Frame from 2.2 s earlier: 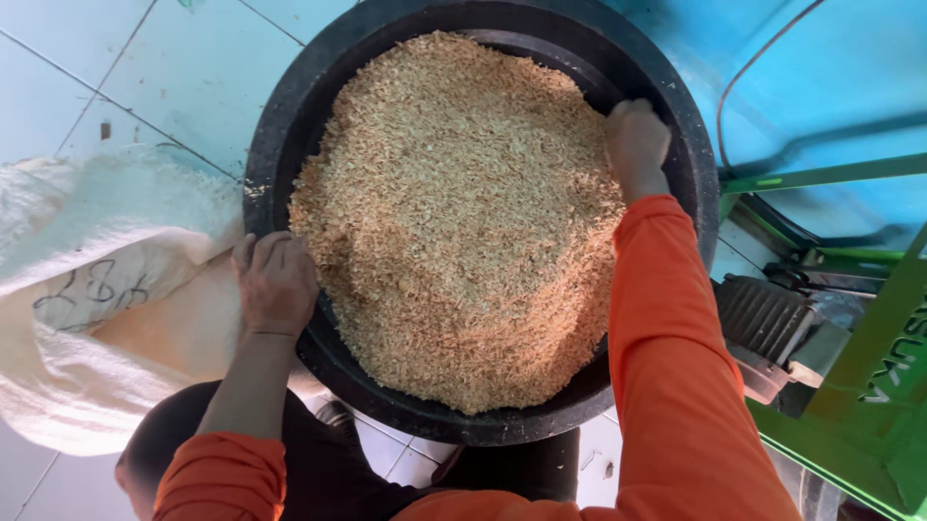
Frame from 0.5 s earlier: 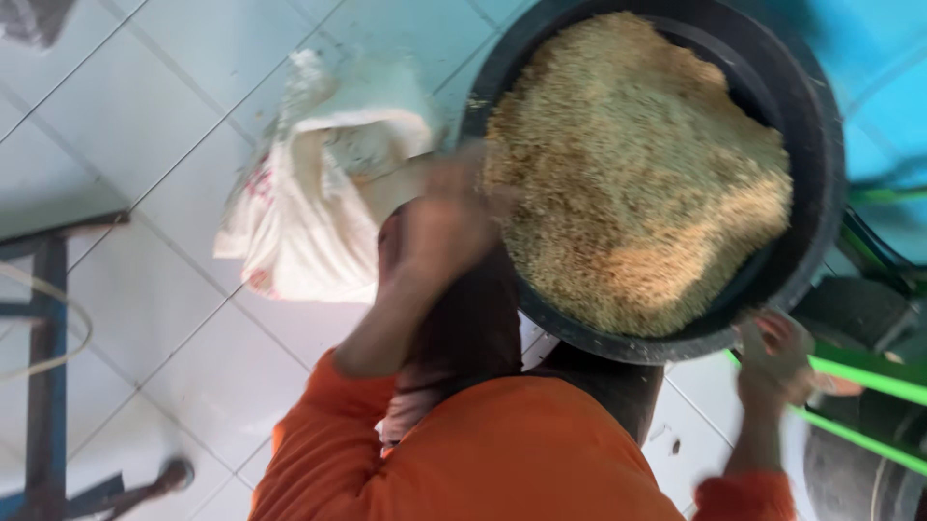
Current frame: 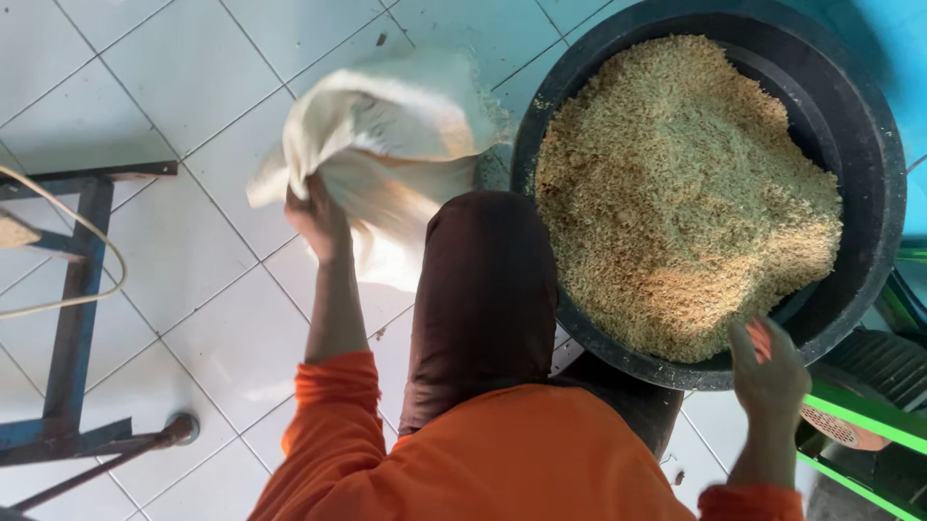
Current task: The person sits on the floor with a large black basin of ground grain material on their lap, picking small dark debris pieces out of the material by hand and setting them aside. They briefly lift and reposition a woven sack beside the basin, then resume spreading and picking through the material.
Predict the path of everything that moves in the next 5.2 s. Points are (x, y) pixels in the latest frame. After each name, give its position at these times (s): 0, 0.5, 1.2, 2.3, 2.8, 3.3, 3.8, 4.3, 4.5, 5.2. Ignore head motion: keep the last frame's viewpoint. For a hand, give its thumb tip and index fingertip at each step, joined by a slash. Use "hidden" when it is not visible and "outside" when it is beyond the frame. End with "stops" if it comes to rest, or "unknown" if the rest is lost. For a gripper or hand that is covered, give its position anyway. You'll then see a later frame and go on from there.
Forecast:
white woven sack: (380, 166) (373, 145) (378, 130) (401, 91) (535, 104) (646, 115) (714, 161) (647, 131) (647, 133) (690, 121)
left hand: (319, 173)/(318, 164) (256, 132)/(256, 115) (291, 126)/(302, 113) (265, 128)/(256, 98) unknown
right hand: (730, 329)/(757, 318) (423, 248)/(435, 187) (492, 224)/(527, 147) unknown

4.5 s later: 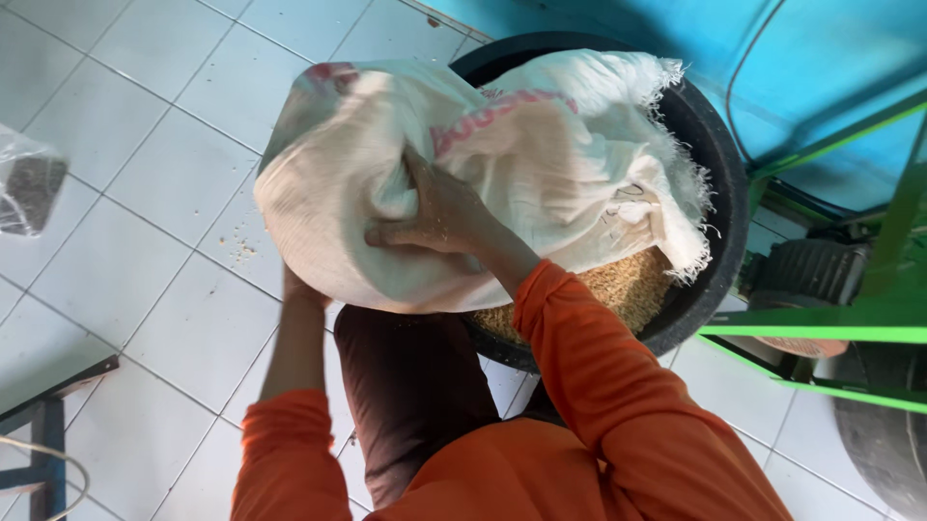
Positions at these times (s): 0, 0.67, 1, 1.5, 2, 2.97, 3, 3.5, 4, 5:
white woven sack: (471, 174) (483, 156) (495, 160) (492, 176) (478, 176) (368, 162) (367, 161) (386, 151) (375, 129) (413, 126)
left hand: (306, 201)/(326, 188) (333, 150)/(348, 148) (414, 255)/(394, 252) unknown

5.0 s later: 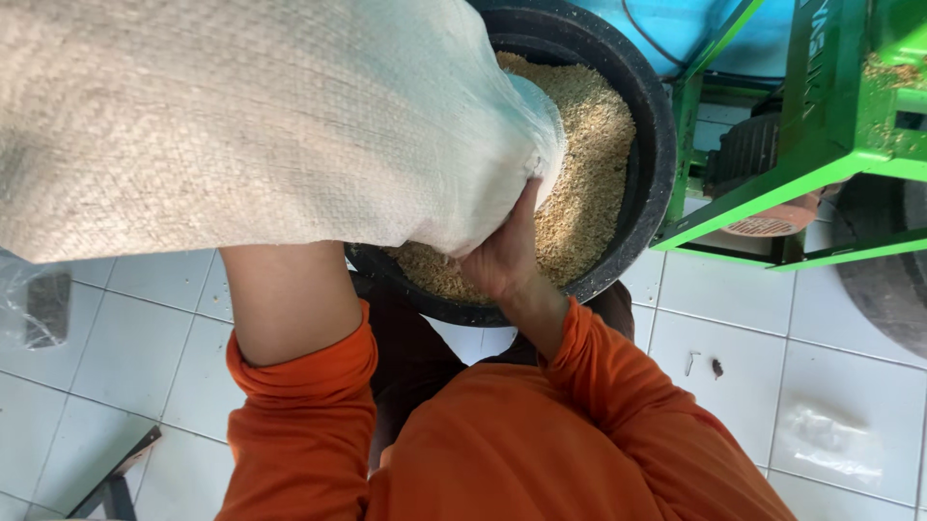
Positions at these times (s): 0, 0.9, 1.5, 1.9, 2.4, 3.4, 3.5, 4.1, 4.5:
white woven sack: (282, 130) (306, 119) (324, 135) (336, 154) (357, 159) (338, 163) (336, 177) (373, 153) (371, 145)
right hand: (540, 182)/(466, 163) (440, 51)/(441, 23) (386, 100)/(392, 73) (371, 114)/(370, 87) (378, 167)/(383, 143) (327, 60)/(349, 74) (299, 102)/(326, 109) (520, 201)/(483, 233) (517, 172)/(482, 188)

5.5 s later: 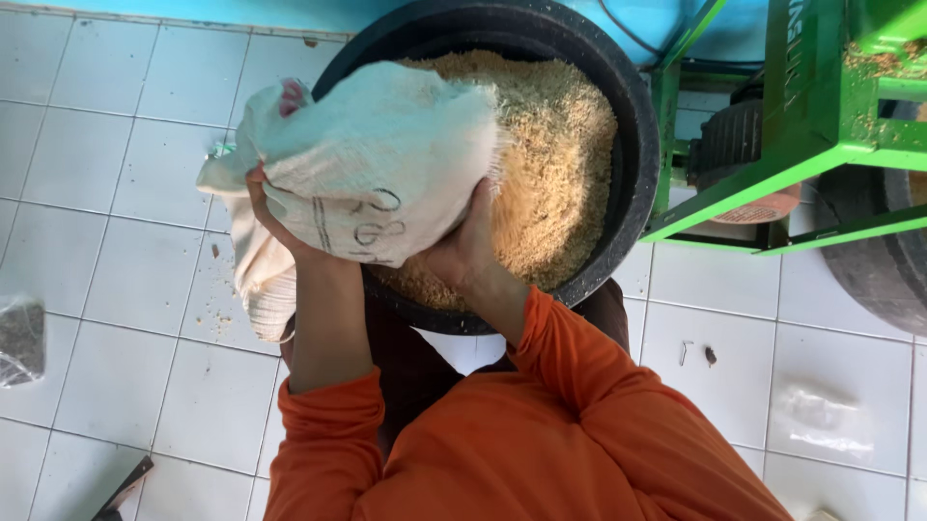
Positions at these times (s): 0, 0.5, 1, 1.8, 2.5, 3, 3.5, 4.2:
white woven sack: (355, 166) (339, 171) (326, 190) (338, 182) (357, 170) (359, 171) (363, 167) (357, 151)
left hand: (252, 161)/(285, 101) (224, 140)/(255, 89) (287, 168)/(310, 116) (336, 108)/(372, 97) (314, 132)/(329, 117) (299, 148)/(323, 129) (249, 187)/(299, 162) (305, 158)/(300, 142)
right hand: (489, 182)/(430, 168) (471, 202)/(496, 204) (387, 122)/(369, 110) (396, 150)/(377, 129) (431, 101)/(420, 54) (441, 17)/outside (497, 88)/(499, 74) (467, 137)/(465, 104)

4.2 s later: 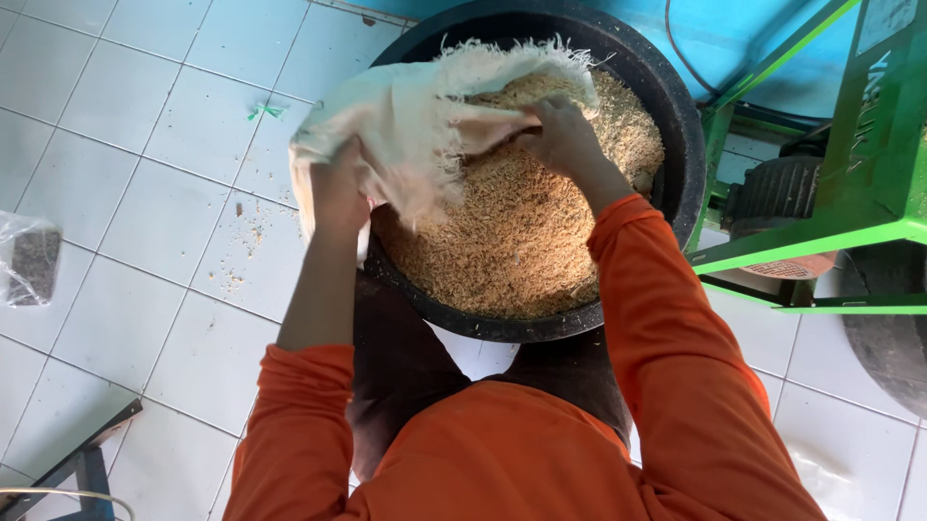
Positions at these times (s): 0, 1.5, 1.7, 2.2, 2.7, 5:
white woven sack: (406, 137) (412, 146) (408, 143) (399, 142) (335, 147) hidden
left hand: (355, 136)/(351, 119) (474, 214)/(451, 173) (437, 190)/(428, 182) (344, 112)/(337, 106) (171, 100)/(181, 92) unknown
right hand: (517, 143)/(520, 111) (576, 98)/(585, 105) (576, 99)/(577, 92) (566, 110)/(570, 125) (558, 92)/(561, 100) (666, 269)/(694, 245)

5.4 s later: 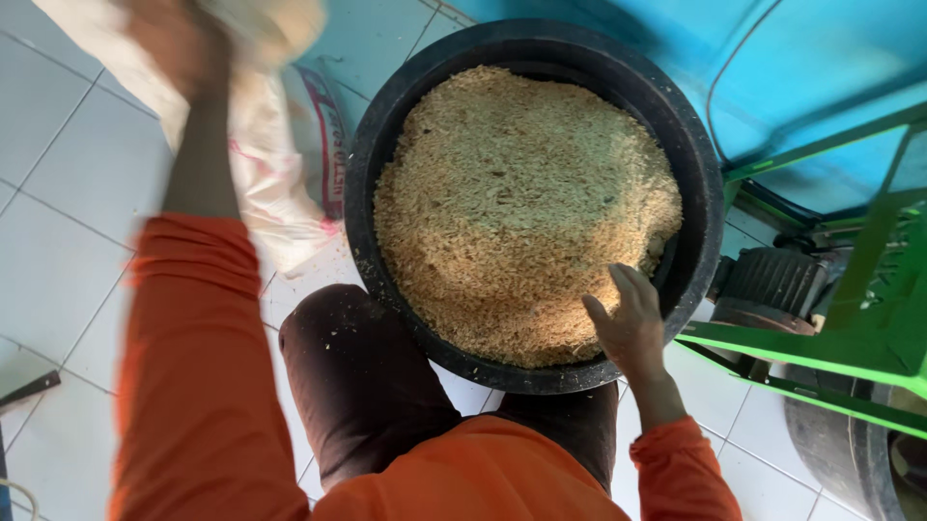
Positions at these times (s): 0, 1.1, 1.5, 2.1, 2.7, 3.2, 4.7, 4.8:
large black basin of ground grain: (533, 205) (542, 202) (545, 202) (549, 207) (555, 207) (539, 210) (531, 206) (527, 209)
white woven sack: (253, 130) (230, 142) stops
small dark debris piece: (608, 201) (608, 201) (608, 201) (608, 201) (608, 201) (608, 201) (549, 127) (644, 101)
left hand: (226, 47)/outside (382, 209)/(352, 198) (386, 213)/(359, 203) (387, 216)/(361, 205) (388, 219)/(363, 207) (381, 223)/(361, 210) (373, 214)/(357, 201) (372, 214)/(356, 202)
right hand: (587, 297)/(610, 269) (499, 165)/(503, 165) (500, 175)/(500, 172) (479, 148)/(480, 145) (432, 121)/(434, 124) (640, 46)/(646, 40) (541, 119)/(539, 123) (636, 104)/(636, 96)

